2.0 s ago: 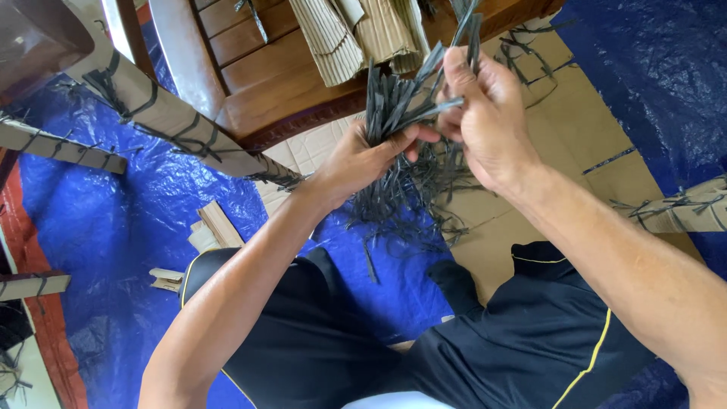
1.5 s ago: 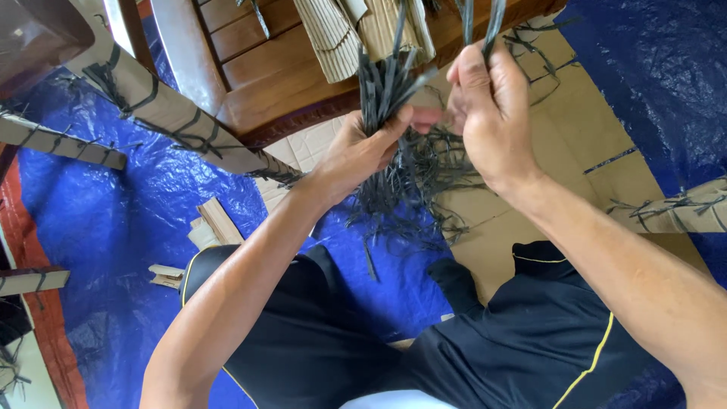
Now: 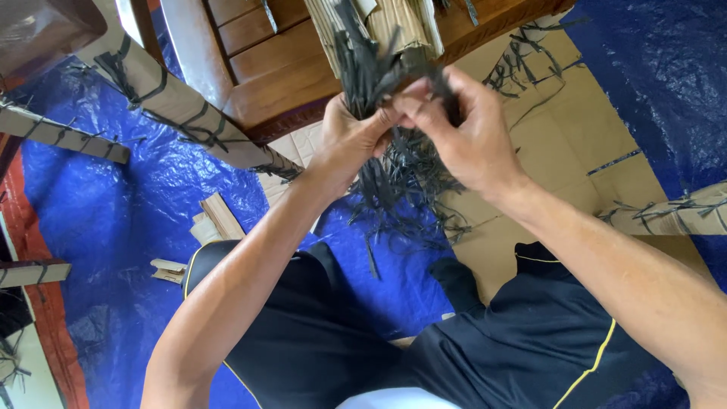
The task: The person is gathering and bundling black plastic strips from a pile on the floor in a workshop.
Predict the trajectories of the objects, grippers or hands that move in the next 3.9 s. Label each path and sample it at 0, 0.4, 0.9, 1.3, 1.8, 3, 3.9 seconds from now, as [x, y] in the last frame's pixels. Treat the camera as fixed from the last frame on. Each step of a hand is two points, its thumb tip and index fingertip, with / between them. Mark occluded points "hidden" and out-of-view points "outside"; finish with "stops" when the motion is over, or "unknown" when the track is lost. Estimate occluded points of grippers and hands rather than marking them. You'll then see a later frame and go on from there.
bundle of black plastic strips: [366, 108] [383, 115] [374, 104] [383, 105] [355, 92] [233, 83] [405, 125]
left hand: [401, 104]/[402, 106] [422, 133]/[417, 132] [403, 99]/[417, 101] [422, 99]/[428, 82] [370, 64]/[400, 90] [272, 34]/[267, 95] [420, 144]/[429, 138]
right hand: [407, 109]/[410, 107] [418, 106]/[410, 109] [429, 97]/[427, 119] [415, 123]/[416, 111] [389, 133]/[393, 76] [396, 212]/[404, 209] [457, 133]/[452, 137]

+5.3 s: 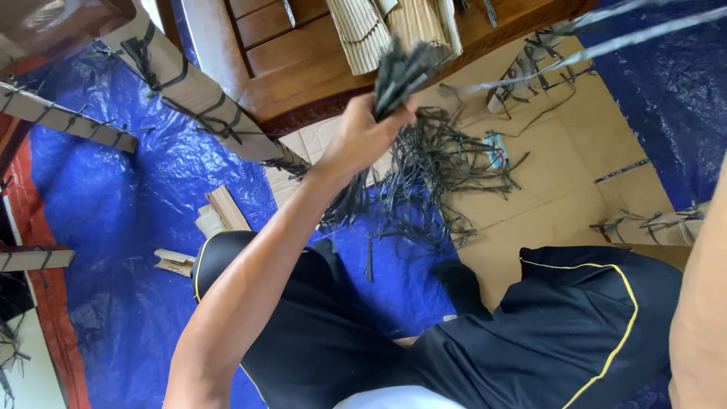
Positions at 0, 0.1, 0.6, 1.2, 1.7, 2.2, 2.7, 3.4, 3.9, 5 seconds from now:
bundle of black plastic strips: [389, 100] [379, 96] [406, 107] [419, 119] [396, 98] [338, 70] [337, 75] [380, 103] [303, 109] [275, 88]
left hand: [419, 110]/[411, 127] [411, 95]/[405, 118] [421, 100]/[430, 104] [442, 125]/[448, 147] [421, 91]/[419, 132] [362, 55]/[380, 83] [359, 56]/[378, 85] [419, 99]/[425, 110] [262, 43]/[286, 77] [288, 50]/[311, 74]
right hand: outside/[611, 19] outside/[611, 17] [446, 86]/[441, 91] [469, 70]/[460, 77] [457, 87]/[445, 107] [428, 174]/[437, 181] [441, 115]/[438, 140] [411, 128]/[406, 149] [415, 190]/[425, 188] [412, 181]/[416, 177]

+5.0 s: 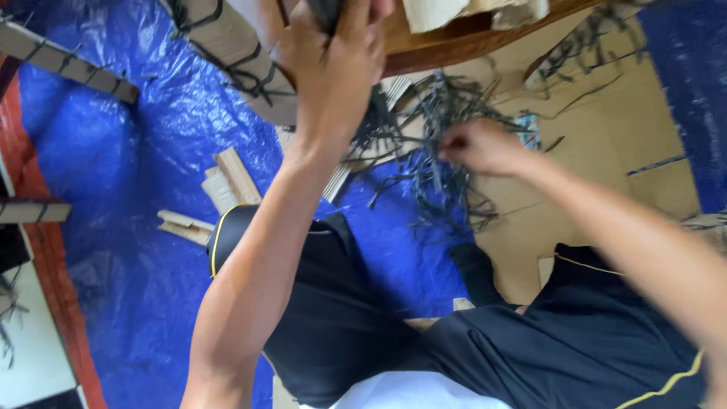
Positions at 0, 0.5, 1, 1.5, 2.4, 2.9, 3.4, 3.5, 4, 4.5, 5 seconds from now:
bundle of black plastic strips: [335, 34] [446, 51] [419, 47] [420, 46] [473, 78] [461, 48] [381, 28] [380, 22] [382, 25] [429, 44] [480, 90]
left hand: outside/[378, 21] [501, 61]/[501, 49] [481, 42]/[482, 37] [481, 39]/[480, 36] [525, 94]/[520, 54] [487, 60]/[493, 62] outside/[423, 36] outside/[421, 37] [411, 4]/[420, 41] [475, 55]/[464, 57] [508, 120]/[495, 116]
right hand: [442, 158]/[445, 154] [518, 71]/[517, 79] [491, 103]/[475, 102] [472, 124]/[457, 124] [539, 52]/[518, 44] [542, 49]/[541, 47] [425, 181]/[422, 178] [419, 186]/[416, 183] [454, 125]/[457, 133] [510, 88]/[529, 78] [524, 83]/[510, 87]

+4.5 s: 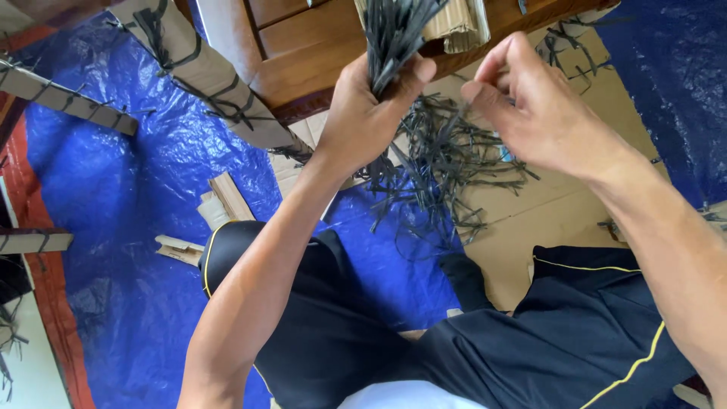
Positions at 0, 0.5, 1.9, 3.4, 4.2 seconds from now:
bundle of black plastic strips: [386, 62] [433, 100] [250, 56] [305, 58] [396, 81]
left hand: [427, 69]/[420, 72] [463, 125]/[454, 122] [278, 27]/[300, 99] [332, 42]/[335, 93] [435, 103]/[424, 103]
right hand: [463, 97]/[481, 86] [466, 91]/[456, 95] [494, 149]/[497, 142] [433, 116]/[431, 108] [475, 111]/[459, 123]

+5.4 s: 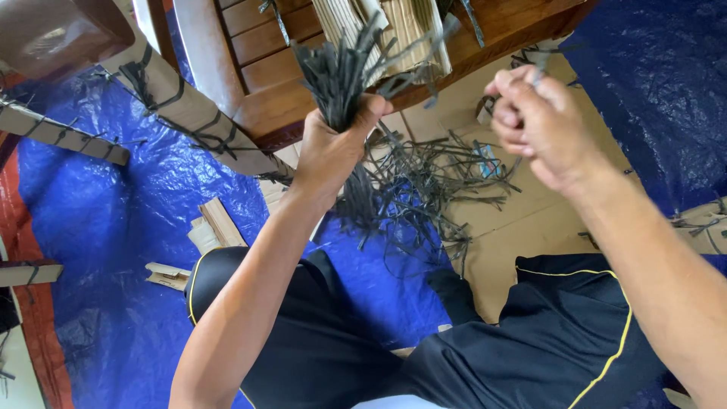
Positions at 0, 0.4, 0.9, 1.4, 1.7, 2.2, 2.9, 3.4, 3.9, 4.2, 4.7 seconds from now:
bundle of black plastic strips: [341, 114] [353, 120] [364, 124] [374, 130] [383, 136] [390, 143] [381, 130] [355, 116] [256, 117] [244, 117] [286, 109]
left hand: [383, 107]/[388, 114] [393, 111]/[404, 114] [408, 125]/[411, 133] [414, 130]/[418, 132] [423, 141]/[433, 139] [425, 149]/[432, 146] [423, 134]/[422, 123] [381, 105]/[397, 112] [255, 66]/[291, 92] [251, 67]/[269, 128] [322, 69]/[327, 110]
right hand: [500, 81]/[500, 94] [422, 136]/[415, 163] [423, 146]/[417, 142] [446, 110]/[418, 111] [470, 92]/[436, 105] [499, 78]/[473, 100] [425, 136]/[415, 130] [397, 153]/[396, 124] [384, 208]/[384, 168] [430, 218]/[436, 197] [439, 169]/[439, 181]

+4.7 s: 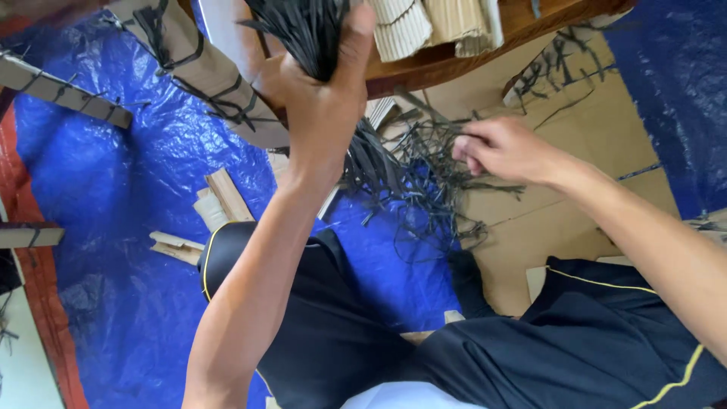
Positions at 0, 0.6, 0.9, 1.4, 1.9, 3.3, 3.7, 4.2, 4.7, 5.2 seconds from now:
bundle of black plastic strips: [320, 62] [397, 74] [408, 84] [345, 72] [338, 80] [352, 62] [372, 76] [387, 77] [384, 76] [457, 111]
left hand: [363, 19]/[363, 68] [456, 73]/[443, 83] [464, 85]/[440, 98] [353, 14]/[364, 60] [345, 12]/[362, 58] [381, 44]/[404, 57] [405, 63]/[415, 71] [424, 71]/[425, 71] [418, 55]/[434, 80] [486, 153]/[477, 135]
right hand: [463, 147]/[462, 160] [434, 132]/[426, 147] [435, 128]/[430, 140] [434, 200]/[475, 163] [422, 169]/[433, 159] [478, 104]/[487, 110] [497, 81]/[509, 97] [516, 74]/[487, 85] [580, 26]/[542, 67] [478, 135]/[473, 136]

